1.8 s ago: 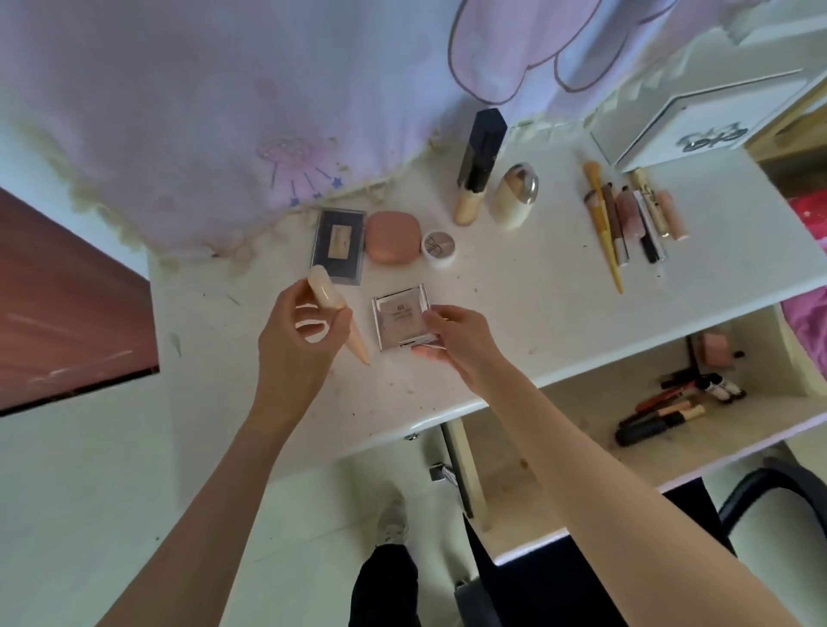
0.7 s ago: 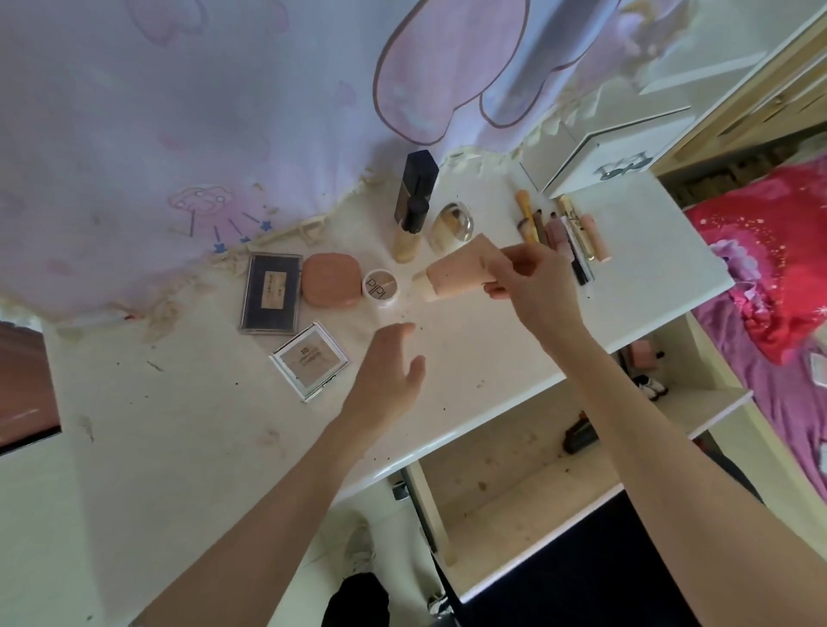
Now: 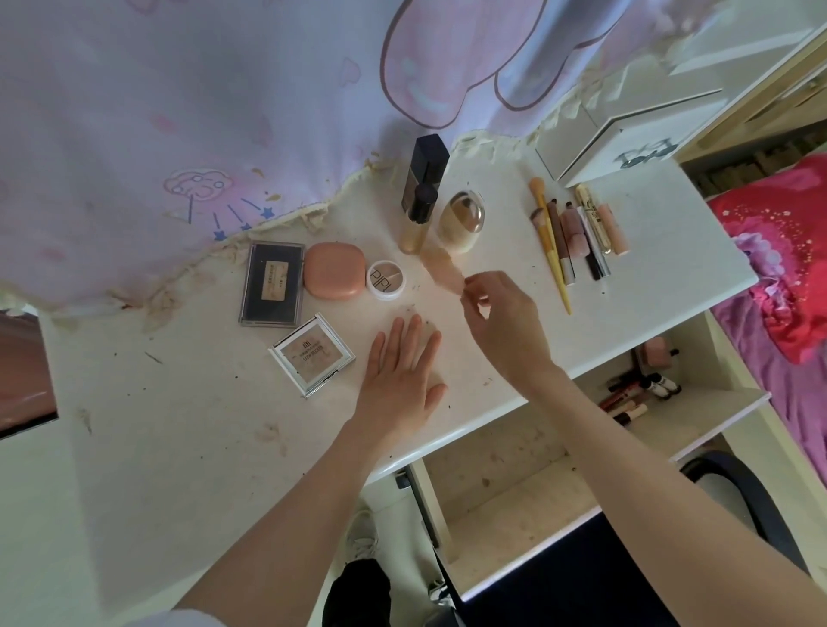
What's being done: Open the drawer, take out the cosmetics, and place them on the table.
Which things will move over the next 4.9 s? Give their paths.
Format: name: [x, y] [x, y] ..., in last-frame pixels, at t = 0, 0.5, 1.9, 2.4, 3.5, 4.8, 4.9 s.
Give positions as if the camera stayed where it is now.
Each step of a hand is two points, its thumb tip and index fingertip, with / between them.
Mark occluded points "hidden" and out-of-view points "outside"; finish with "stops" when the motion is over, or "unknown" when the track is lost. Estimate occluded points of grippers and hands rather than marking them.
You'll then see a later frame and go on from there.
peach cosmetic tube: [446, 271] [428, 297] stops
dark navy lipstick tube: [594, 438] [594, 438] [603, 434] [592, 435] [656, 239] [631, 230] [631, 230]
slim black makeup brush: hidden hidden hidden [597, 418] [668, 222] [621, 282] [619, 282]
beige concealer with black cap: [631, 414] [631, 414] [621, 425] [609, 435] [669, 288] [655, 243] [657, 243]
slim peach makeup pen: [621, 415] [621, 415] [611, 417] [603, 428] [688, 283] [668, 232] [670, 232]
left hand: [442, 376]/[435, 320] [438, 376]/[432, 322] [601, 434]/[590, 418] [593, 440]/[581, 433] [659, 244]/[646, 243] [621, 252]/[630, 238] [617, 253]/[622, 233]
right hand: [468, 295]/[469, 294] [476, 338]/[471, 309] [624, 417]/[615, 398] [608, 435]/[603, 424] [671, 274]/[664, 279] [653, 223]/[645, 231] [655, 224]/[649, 229]

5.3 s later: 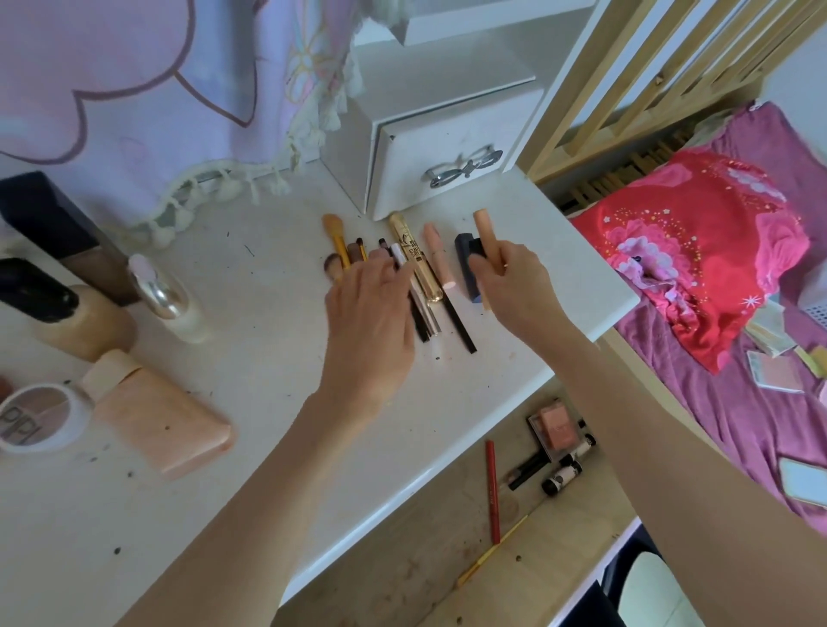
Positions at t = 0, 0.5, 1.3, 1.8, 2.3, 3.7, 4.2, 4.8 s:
beige concealer with black cap: [478, 253] [394, 264] [416, 283] stops
slim peach makeup pen: [491, 251] [402, 255] [433, 280] stops
red makeup pencil: [492, 491] [492, 491] [492, 491] [492, 491] [492, 491] [486, 493] [399, 619] outside
pair of black makeup pencils: [529, 468] [529, 468] [529, 468] [529, 468] [529, 468] [519, 471] [463, 580] outside
clear eyeshadow palette: [553, 433] [553, 433] [553, 433] [553, 433] [553, 433] [576, 449] [540, 541] [35, 624]
small pink blush compact: [558, 425] [558, 425] [558, 425] [558, 425] [558, 425] [612, 439] [599, 528] [89, 570]
left hand: [391, 301]/[401, 262] [360, 334]/[344, 296] [365, 333]/[342, 295] [383, 403]/[364, 351] [496, 504]/[488, 475] [496, 499]/[485, 485] [423, 610]/outside outside
right hand: [474, 253]/[477, 272] [393, 255]/[393, 272] [458, 264]/[446, 252] [547, 404]/[543, 381] [587, 463]/[589, 446] [592, 443]/[587, 436] [578, 534]/[554, 506] [62, 604]/[68, 592]

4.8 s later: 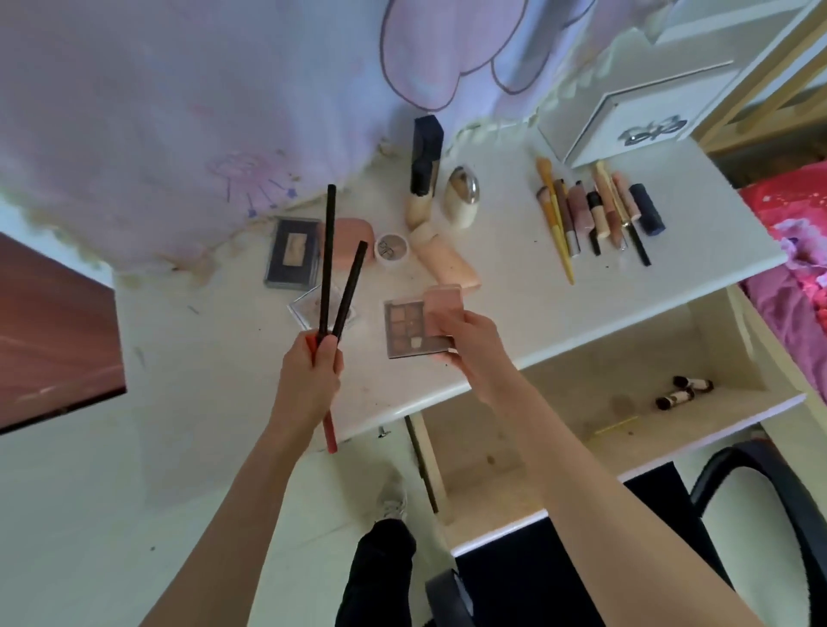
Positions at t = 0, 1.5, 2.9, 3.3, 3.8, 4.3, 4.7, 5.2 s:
red makeup pencil: [324, 401] [519, 300] [549, 247] stops
pair of black makeup pencils: [337, 287] [575, 254] [555, 241] stops
clear eyeshadow palette: [416, 328] [373, 317] stops
small pink blush compact: [443, 309] [381, 302] stops
thin yellow makeup brush: [615, 425] [615, 425] [615, 425] [614, 424] [613, 427] [598, 425] [601, 414] [555, 314]
small black-capped tube: [675, 398] [675, 398] [675, 398] [675, 398] [654, 404] [622, 418] [618, 404] [629, 294]
small black-capped tube: [694, 384] [694, 384] [694, 384] [694, 384] [670, 386] [641, 404] [640, 401] [660, 303]
left hand: [328, 336]/[339, 345] [519, 243]/[520, 267] [576, 381]/[588, 358] [596, 424]/[604, 409] [588, 426]/[595, 429] [584, 434]/[587, 435] [585, 422]/[593, 420] [553, 308]/[554, 298]
right hand: [432, 320]/[425, 321] [563, 249]/[570, 269] [645, 389]/[637, 377] [681, 394]/[682, 385] [672, 388]/[672, 376] [630, 415]/[628, 405] [624, 404]/[632, 410] [631, 297]/[637, 318]

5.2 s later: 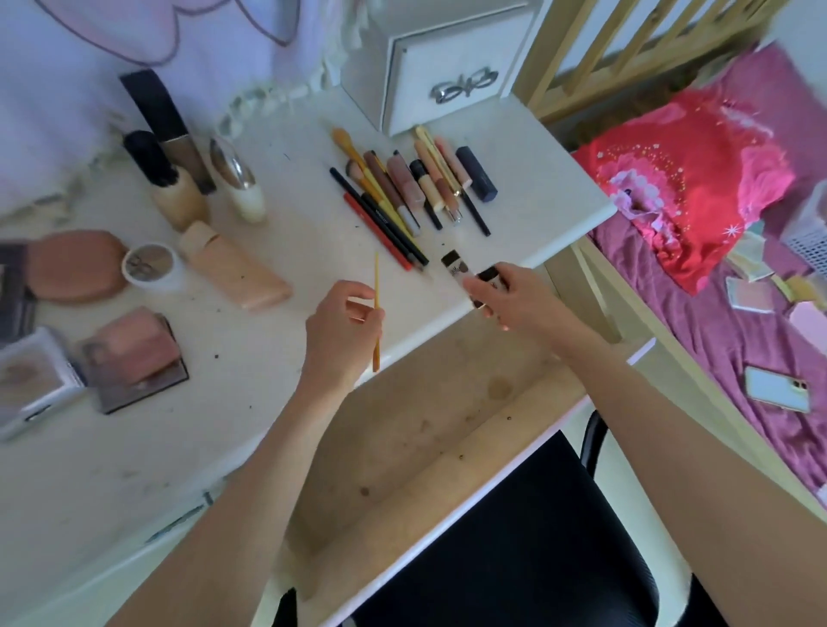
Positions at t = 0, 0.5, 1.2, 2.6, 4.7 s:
thin yellow makeup brush: [376, 313] [347, 258] [369, 239] stops
small black-capped tube: [460, 271] [425, 226] [425, 233] stops
small black-capped tube: [491, 277] [443, 222] [439, 236] [448, 253] [448, 253]
wooden drawer with lilac front: [446, 433] [446, 433] [446, 433] [438, 412] [456, 344]
left hand: [378, 305]/[376, 292] [353, 252]/[340, 239] [373, 261]/[366, 231] [454, 536]/[444, 486] [351, 413]/[340, 367]
right hand: [461, 275]/[474, 299] [436, 227]/[437, 233] [439, 234]/[447, 227] [513, 464]/[548, 448] [441, 372]/[445, 347]

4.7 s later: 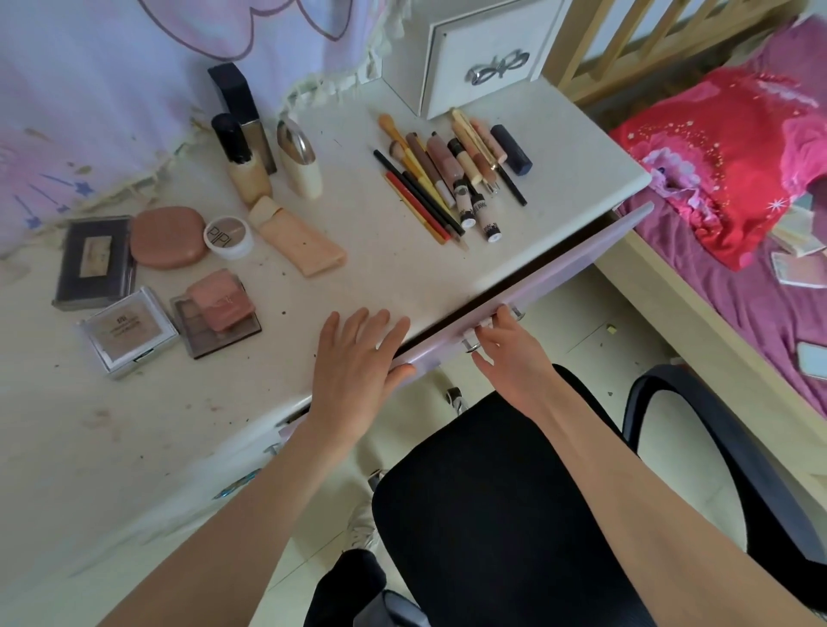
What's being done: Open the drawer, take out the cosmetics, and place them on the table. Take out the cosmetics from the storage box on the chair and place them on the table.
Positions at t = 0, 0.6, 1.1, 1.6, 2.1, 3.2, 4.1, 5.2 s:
left hand: [403, 368]/[392, 325] [384, 366]/[394, 327] [296, 384]/[290, 320] unknown
right hand: [486, 330]/[489, 307] [453, 312]/[471, 276] [392, 349]/[403, 278] unknown

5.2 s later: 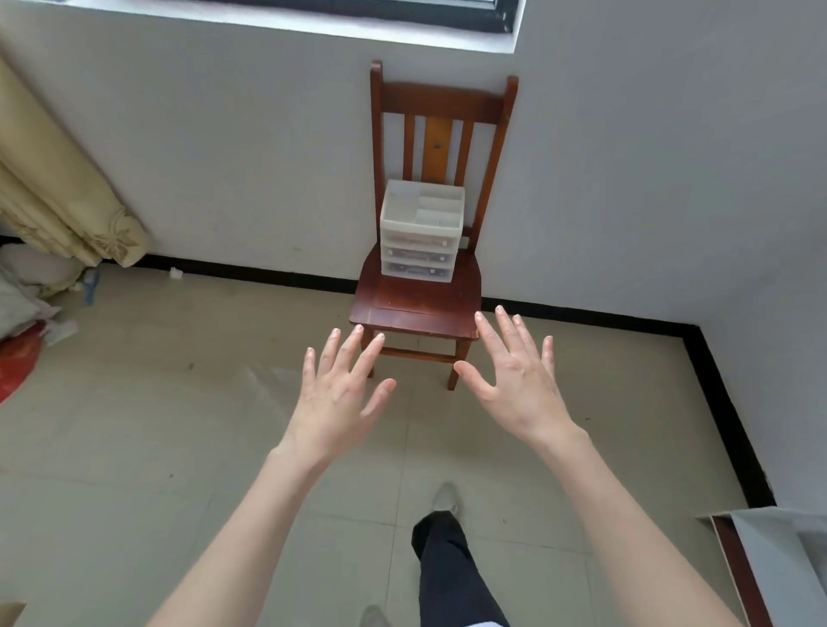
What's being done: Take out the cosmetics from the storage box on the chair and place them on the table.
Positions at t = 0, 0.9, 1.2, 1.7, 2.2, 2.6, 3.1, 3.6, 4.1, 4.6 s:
false eyelash box: hidden hidden hidden hidden [401, 253] [401, 253] [400, 253] [404, 249] [384, 250] [364, 261]
small translucent plastic case: hidden hidden hidden hidden [431, 234] [431, 234] [431, 234] [431, 234] [426, 244] [421, 255]
left hand: [386, 377]/[376, 329] [428, 222]/[417, 212] [409, 228]/[412, 247] [403, 231]/[416, 247] [400, 266]/[414, 271] [402, 267]/[410, 277] [394, 262]/[400, 268] [382, 247]/[384, 261] [379, 255]/[382, 257] [366, 267]/[365, 270]
right hand: [458, 359]/[480, 307] [447, 201]/[449, 183] [437, 222]/[438, 205] [440, 224]/[439, 209] [441, 225]/[439, 208] [440, 225]/[437, 211] [413, 249]/[424, 254] [418, 249]/[419, 255] [433, 246]/[433, 248] [426, 262]/[430, 251]

